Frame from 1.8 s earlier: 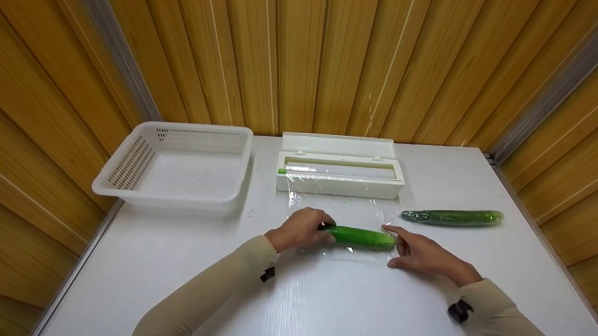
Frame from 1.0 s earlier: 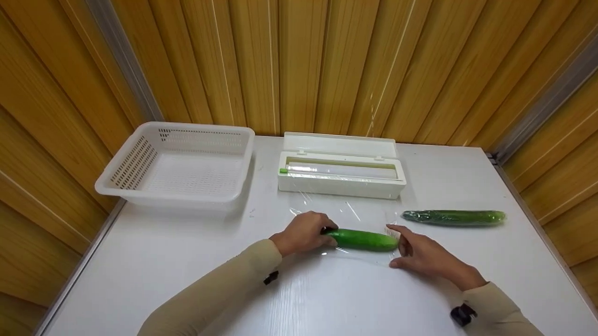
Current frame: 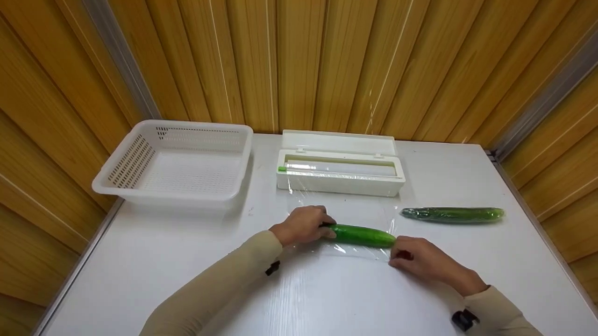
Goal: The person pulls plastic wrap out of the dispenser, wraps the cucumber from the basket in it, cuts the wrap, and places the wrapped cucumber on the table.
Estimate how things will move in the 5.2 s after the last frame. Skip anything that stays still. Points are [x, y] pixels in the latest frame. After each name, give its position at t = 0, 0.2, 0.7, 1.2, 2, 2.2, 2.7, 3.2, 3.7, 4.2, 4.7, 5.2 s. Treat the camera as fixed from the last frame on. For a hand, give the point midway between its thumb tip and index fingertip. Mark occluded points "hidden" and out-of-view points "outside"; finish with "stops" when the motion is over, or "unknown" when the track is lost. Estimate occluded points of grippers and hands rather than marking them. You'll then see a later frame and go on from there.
right hand: [396, 266] [399, 264] [399, 249] [396, 244] [401, 235] [401, 232] [400, 228] [399, 225] [396, 227] [395, 232] [393, 236] [390, 242]

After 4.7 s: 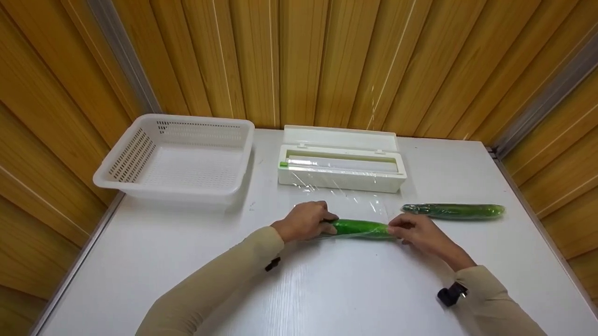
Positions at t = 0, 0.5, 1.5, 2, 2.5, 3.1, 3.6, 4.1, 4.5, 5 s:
left hand: [343, 229] [342, 229] [327, 221] [309, 243] [302, 221] [298, 214] [302, 221] [307, 231] [307, 228] [308, 221]

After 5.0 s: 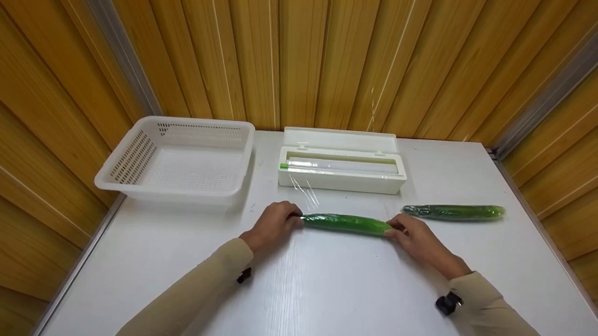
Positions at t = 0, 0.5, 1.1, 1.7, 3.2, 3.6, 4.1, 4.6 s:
green cucumber: [345, 223] [343, 221] [345, 218] [345, 215] [341, 205] stops
left hand: [308, 222] [310, 222] [307, 215] [307, 210] [302, 201] stops
right hand: [390, 235] [390, 229] [390, 222] [387, 218] [386, 208] stops

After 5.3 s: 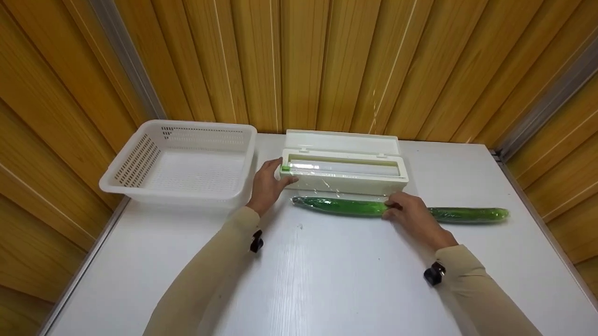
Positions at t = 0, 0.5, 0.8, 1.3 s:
right hand: [388, 215] [389, 216] [389, 215] [384, 203]

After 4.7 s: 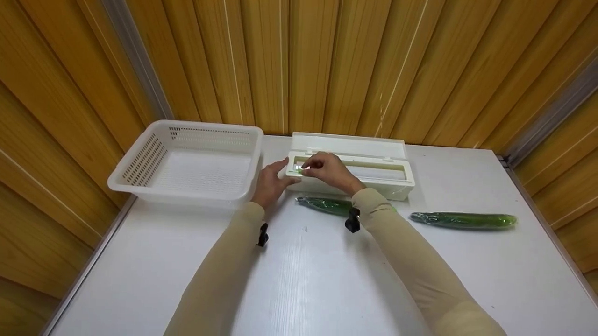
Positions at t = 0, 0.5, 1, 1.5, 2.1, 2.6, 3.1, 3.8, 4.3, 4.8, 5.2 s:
small green slide cutter: [301, 171] [315, 172] [345, 175] [346, 175] [350, 176] [353, 176] [364, 177] [380, 178] [383, 179] [401, 179] [406, 180]
right hand: [308, 174] [320, 176] [352, 179] [351, 179] [355, 180] [359, 179] [371, 182] [387, 183] [391, 183] [409, 184] [414, 183]

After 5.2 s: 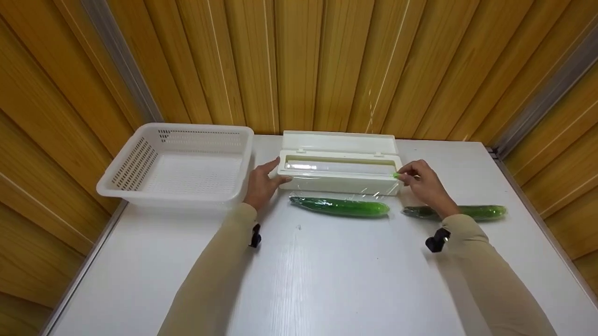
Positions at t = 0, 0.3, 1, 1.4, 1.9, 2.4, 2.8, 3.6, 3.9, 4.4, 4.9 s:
clear plastic wrap sheet: [340, 194] [340, 194] [340, 193] [341, 192] [342, 196] [342, 202] [341, 210] stops
left hand: [290, 170] [289, 170] [294, 173] [298, 184] [297, 187] [297, 200] [296, 214] [296, 221] [297, 213] [301, 212] [301, 207]
right hand: [405, 178] [407, 177] [399, 185] [399, 188] [399, 193] [400, 209] [400, 223] [394, 227] [391, 222] [389, 216] [386, 212]

